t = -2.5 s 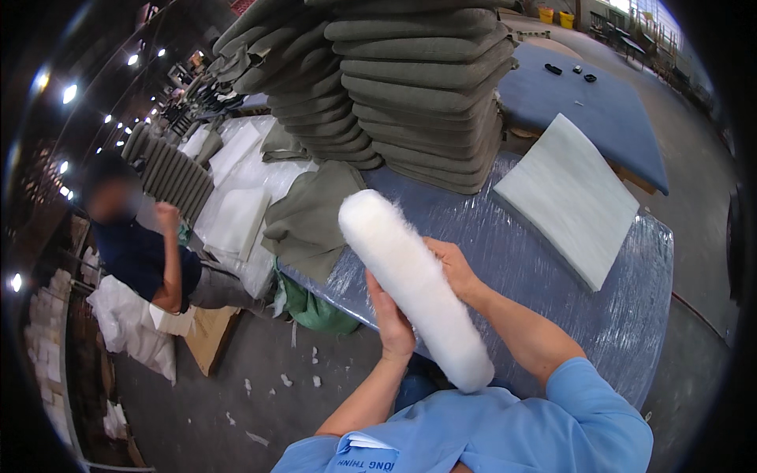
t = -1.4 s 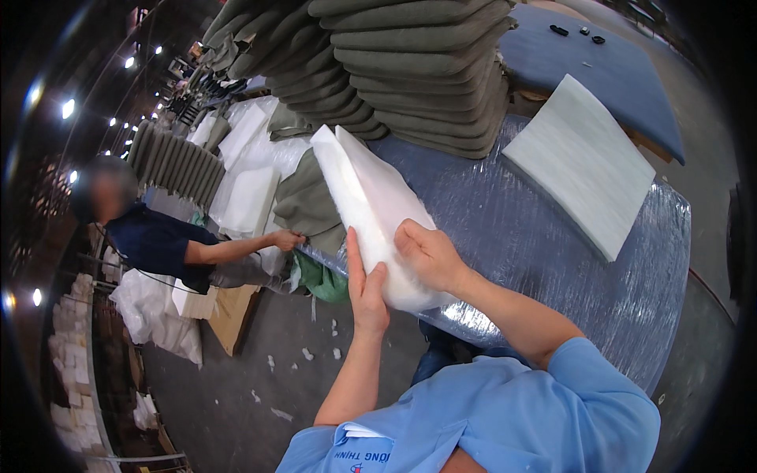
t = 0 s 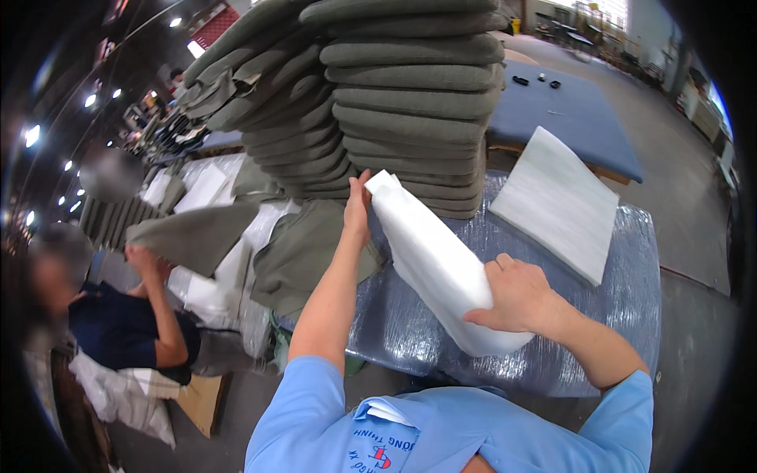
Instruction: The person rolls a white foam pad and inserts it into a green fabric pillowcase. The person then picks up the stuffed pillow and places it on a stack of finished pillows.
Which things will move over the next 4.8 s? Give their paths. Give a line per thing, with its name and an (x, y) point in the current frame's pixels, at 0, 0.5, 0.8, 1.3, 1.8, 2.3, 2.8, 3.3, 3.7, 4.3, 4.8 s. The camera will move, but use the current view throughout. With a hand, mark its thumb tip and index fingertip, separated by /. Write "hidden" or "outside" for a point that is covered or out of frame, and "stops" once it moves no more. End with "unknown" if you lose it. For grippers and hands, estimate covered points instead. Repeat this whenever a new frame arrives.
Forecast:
white foam pad: (440, 266) (443, 300) (454, 302) (461, 319) (448, 328) (448, 326) (449, 330) (452, 351) (451, 366) (455, 355) (447, 360)
tuft of white fiber scraps: hidden hidden hidden (530, 259) (500, 274) (469, 289) hidden hidden hidden hidden hidden
left hand: (353, 175)/(369, 171) (330, 275)/(354, 268) (407, 286)/(402, 255) (422, 321)/(436, 300) (421, 329)/(418, 321) (416, 307)/(411, 304) (411, 306)/(407, 303) (405, 337)/(406, 329) (441, 385)/(435, 362) (453, 371)/(438, 347) (391, 355)/(383, 338)
right hand: (475, 312)/(492, 278) (522, 296)/(515, 271) (514, 297)/(506, 272) (507, 256)/(499, 253) (463, 320)/(463, 314) (457, 305)/(462, 301) (442, 308)/(451, 308) (440, 335)/(453, 340) (433, 344)/(447, 349) (395, 342)/(403, 341) (404, 333)/(410, 335)

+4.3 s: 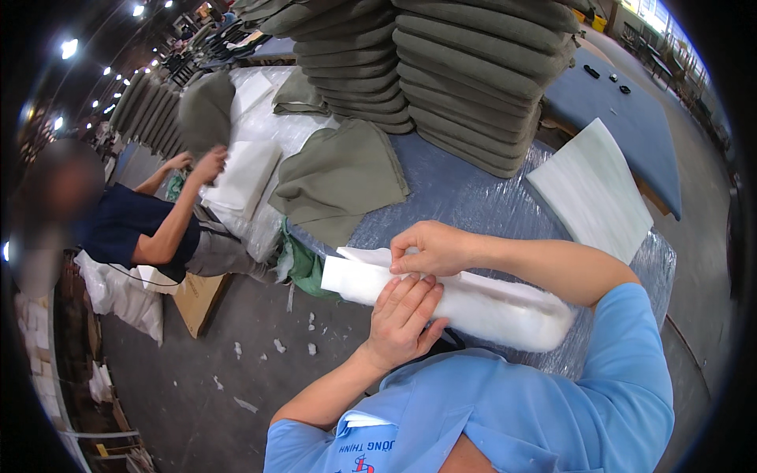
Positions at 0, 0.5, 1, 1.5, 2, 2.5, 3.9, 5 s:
white foam pad: (452, 302) (442, 305) (447, 309) (453, 303) (465, 295) (467, 286) (447, 276) (454, 276)
left hand: (445, 317)/(437, 286) (387, 281)/(384, 261) (383, 270)/(385, 272) (387, 259)/(390, 265) (393, 246)/(392, 251) (393, 234)/(393, 242) (522, 281)/(506, 284) (522, 279)/(508, 279)
right hand: (395, 268)/(403, 271) (407, 265)/(412, 269) (411, 273)/(422, 275) (425, 264)/(435, 268) (463, 275)/(478, 282) (482, 282)/(493, 274) (532, 273)/(533, 273) (518, 262)/(515, 262)

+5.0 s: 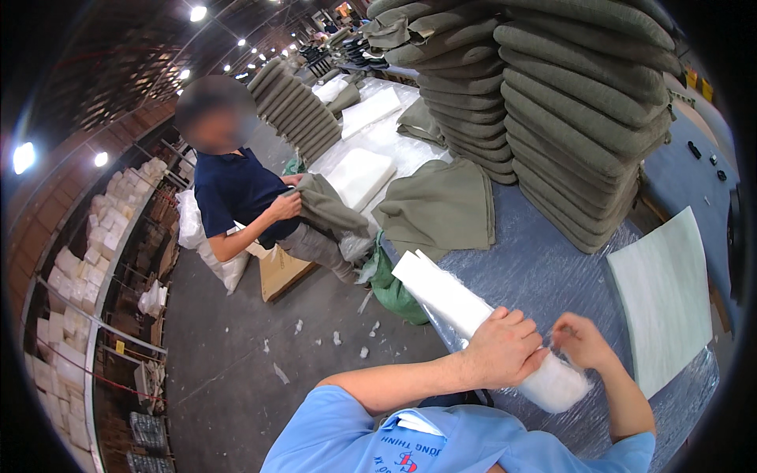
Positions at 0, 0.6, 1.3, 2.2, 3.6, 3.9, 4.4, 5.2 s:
white foam pad: (483, 328) (479, 327) (492, 310) (560, 280) (517, 355) (509, 365) (506, 367) (516, 290)
tuft of white fiber scraps: hidden (565, 348) hidden hidden hidden hidden (560, 283) (544, 403)
left hand: (540, 353)/(529, 348) (538, 357)/(527, 351) (521, 370)/(553, 332) (436, 248)/(447, 233) (434, 303)/(433, 264) (427, 302)/(420, 265) (427, 310)/(436, 283) (467, 285)/(468, 268)
right hand: (553, 337)/(552, 336) (557, 353)/(553, 350) (569, 408)/(580, 397) (633, 359)/(656, 314) (447, 281)/(460, 290) (430, 291)/(435, 296) (546, 266)/(543, 261) (511, 412)/(528, 399)

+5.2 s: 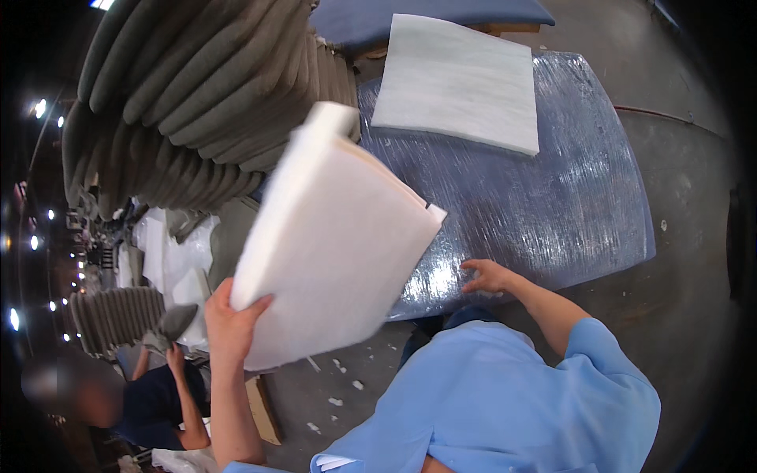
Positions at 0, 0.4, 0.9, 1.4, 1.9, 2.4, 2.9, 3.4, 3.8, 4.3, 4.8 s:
white foam pad: (325, 242) (373, 262) (417, 247) (414, 217) stops
green fabric pillowcase: (247, 262) (247, 262) (247, 262) (247, 262) (247, 262) (247, 262) (247, 262) (247, 262) (247, 262) (245, 266) (196, 300)
tuft of white fiber scraps: (461, 262) (501, 280) (509, 286) (347, 406) (282, 350) hidden hidden hidden hidden hidden hidden
left hand: (270, 299)/(259, 288) (302, 309)/(303, 303) (352, 318)/(348, 309) (343, 401)/(343, 392) (308, 372)/(304, 368) (296, 342)/(294, 340) (288, 347)/(286, 345) (335, 412)/(331, 409) (327, 407)/(327, 408) (345, 426)/(346, 427) (311, 404)/(311, 400)
right hand: (463, 292)/(461, 267) (468, 280)/(461, 275) (485, 268)/(486, 255) (347, 409)/(329, 405) (285, 350)/(277, 347) (282, 351)/(282, 349) (267, 356)/(267, 355) (284, 280)/(278, 278) (283, 277)/(284, 274) (255, 256)/(259, 255) (164, 279)/(166, 277)

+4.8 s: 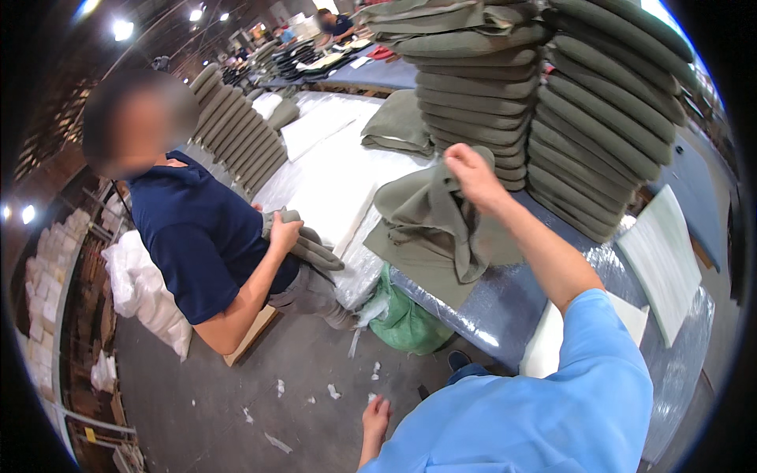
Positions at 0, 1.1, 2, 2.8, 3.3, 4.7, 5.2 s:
white foam pad: (562, 333) (562, 333) (571, 328) (558, 343) (574, 342) (580, 333) (580, 333)
green fabric pillowcase: (435, 215) (441, 445) (423, 438) (460, 465) (451, 440) (524, 451) (525, 452)
left hand: (389, 399)/(382, 393) (388, 450)/(383, 439) (409, 447)/(406, 430) outside/(420, 469) (416, 457)/(407, 454) outside outside
right hand: (445, 163)/(443, 164) (377, 463)/(378, 459) (623, 390)/(624, 393) (610, 371)/(607, 372) (597, 388)/(599, 377) (449, 446)/(442, 440) (462, 446)/(458, 441)

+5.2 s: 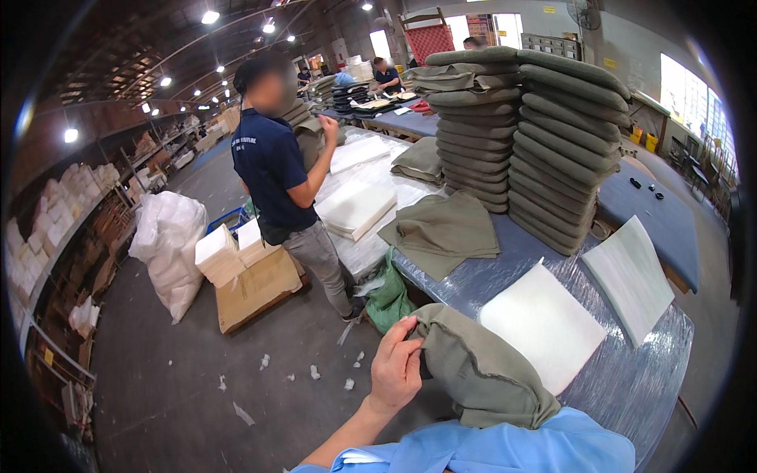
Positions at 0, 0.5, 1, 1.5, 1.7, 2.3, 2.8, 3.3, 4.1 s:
green fabric pillowcase: (483, 369) (480, 374) (465, 344) (403, 386) (374, 392) (382, 353) (399, 376) (380, 405) (369, 388)
left hand: (416, 348)/(417, 341) (397, 354)/(396, 339) (428, 388)/(401, 347) (366, 367)/(355, 352) (349, 383)/(336, 382) (385, 368)/(401, 356) (353, 371)/(355, 359) (351, 404)/(351, 395) (436, 373)/(437, 361)
right hand: (426, 357)/(424, 356) (416, 347)/(416, 347) (443, 347)/(444, 347) (389, 392)/(396, 390) (398, 346)/(394, 344) (360, 363)/(359, 361) (462, 353)/(468, 321) (381, 389)/(373, 386) (373, 380)/(367, 377)

